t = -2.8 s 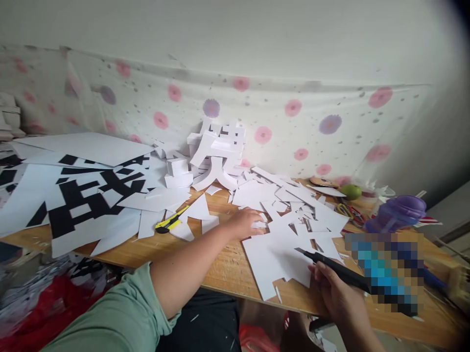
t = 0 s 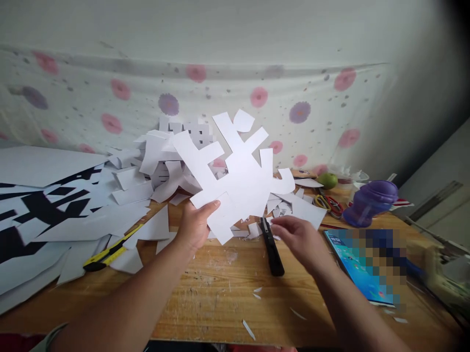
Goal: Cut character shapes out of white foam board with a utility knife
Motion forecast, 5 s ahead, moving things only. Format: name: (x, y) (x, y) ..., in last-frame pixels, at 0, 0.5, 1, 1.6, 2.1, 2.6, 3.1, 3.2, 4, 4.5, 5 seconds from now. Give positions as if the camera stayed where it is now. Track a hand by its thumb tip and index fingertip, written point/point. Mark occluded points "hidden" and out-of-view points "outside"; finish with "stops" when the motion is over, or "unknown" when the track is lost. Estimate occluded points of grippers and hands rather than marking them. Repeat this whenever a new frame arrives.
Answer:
left hand: (222, 203)/(217, 194) (232, 223)/(230, 210) (233, 227)/(229, 206) (234, 227)/(234, 208) (232, 226)/(231, 206) (229, 215)/(230, 216) (232, 215)/(235, 213) (232, 216)/(235, 212) (234, 219)/(234, 206) (233, 218)/(236, 210) (233, 218)/(234, 205)
right hand: (269, 227)/(267, 222) (238, 216)/(244, 207) (239, 216)/(244, 207) (239, 217)/(245, 207) (240, 217)/(245, 208) (241, 215)/(248, 207) stops

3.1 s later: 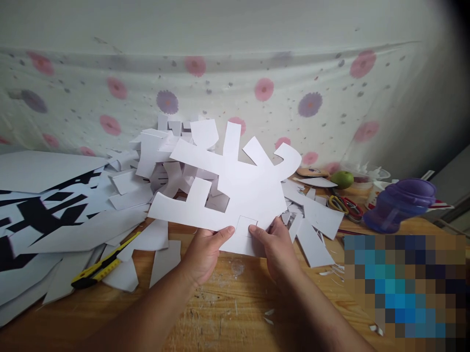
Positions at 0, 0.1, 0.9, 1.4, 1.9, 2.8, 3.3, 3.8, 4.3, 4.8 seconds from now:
white foam board character cutout: (246, 189) (246, 187) (250, 190) (248, 188) (249, 188) (249, 188) (245, 186) (250, 181) (251, 170) (248, 158)
black utility knife: (286, 263) (286, 263) (286, 263) (286, 263) (286, 263) (286, 263) (286, 263) (286, 263) (286, 263) (289, 277)
small square foam offcut: hidden hidden hidden hidden hidden (255, 229) (251, 229) (247, 258) stops
left hand: (239, 224)/(242, 221) (238, 224)/(242, 219) (240, 227)/(240, 211) (240, 227)/(242, 216) (240, 227)/(240, 210) (242, 230)/(243, 215) (243, 230)/(245, 218) (230, 217)/(233, 217) (232, 219)/(234, 212) (224, 218)/(227, 213)
right hand: (249, 223)/(257, 214) (249, 223)/(257, 213) (254, 223)/(259, 208) (255, 223)/(257, 211) (252, 221)/(260, 213) (249, 223)/(265, 212) (255, 220)/(264, 212) (259, 218)/(261, 208) (272, 217)/(267, 214) (284, 266)/(272, 249)

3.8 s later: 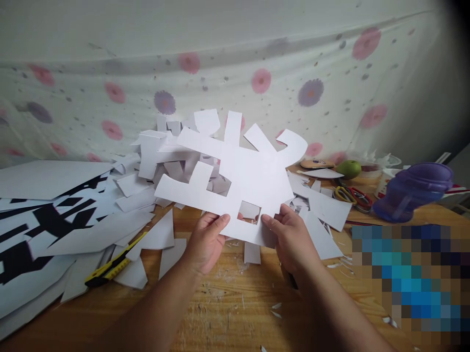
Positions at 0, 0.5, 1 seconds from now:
white foam board character cutout: (250, 176) (249, 164) (246, 153)
right hand: (261, 213)/(263, 203) (273, 211)/(269, 209) (289, 259)/(276, 243)

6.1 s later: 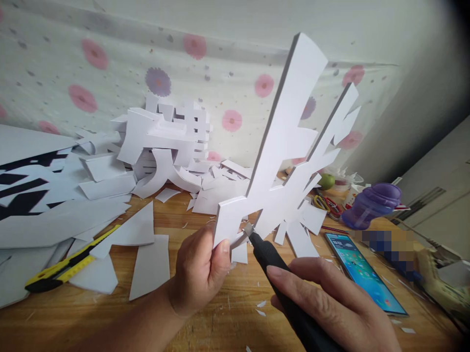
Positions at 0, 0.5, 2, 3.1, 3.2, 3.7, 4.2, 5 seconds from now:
white foam board character cutout: (285, 196) (279, 194) (273, 193) (275, 198) (276, 196) (279, 198) (277, 204) (280, 245)
black utility knife: hidden (321, 291) (314, 292) (362, 289) (376, 291) (377, 300) (396, 317) (363, 259)
left hand: (222, 241)/(227, 250) (221, 237)/(225, 246) (221, 226)/(236, 221) (225, 224)/(240, 226) (226, 224)/(240, 229) (228, 224)/(233, 238) (225, 220)/(236, 232) (232, 224)/(239, 233)

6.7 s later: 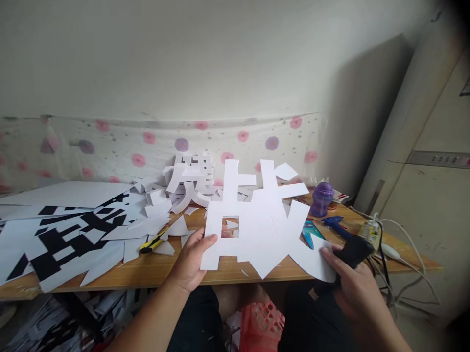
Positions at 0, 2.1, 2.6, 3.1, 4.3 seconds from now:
white foam board character cutout: (261, 223) hidden (240, 270) (233, 274) (253, 250)
black utility knife: hidden hidden hidden (307, 303) (328, 280)
left hand: (220, 233)/(223, 228) (188, 245)/(187, 251) (195, 268)/(198, 275) (188, 272)/(189, 286) (211, 273)/(206, 261)

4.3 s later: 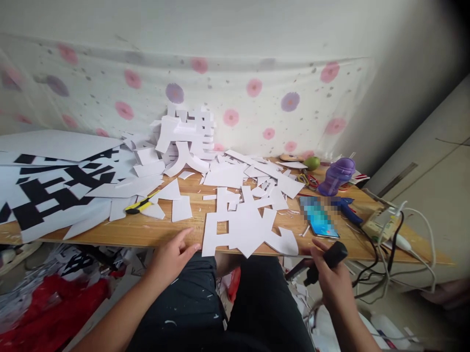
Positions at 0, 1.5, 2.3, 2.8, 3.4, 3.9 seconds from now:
white foam board character cutout: (247, 224) (248, 225) (161, 217) (157, 216) (152, 215) (165, 218)
black utility knife: (325, 263) (324, 247) (245, 222) (237, 201) (227, 241) (254, 229)
left hand: (199, 243)/(196, 229) (229, 258)/(240, 219) (130, 258)/(146, 222) unknown
right hand: (311, 245)/(312, 239) (308, 239)/(308, 236) (237, 223)/(233, 206) (231, 204)/(229, 197) (223, 243)/(217, 229) (253, 229)/(247, 220)

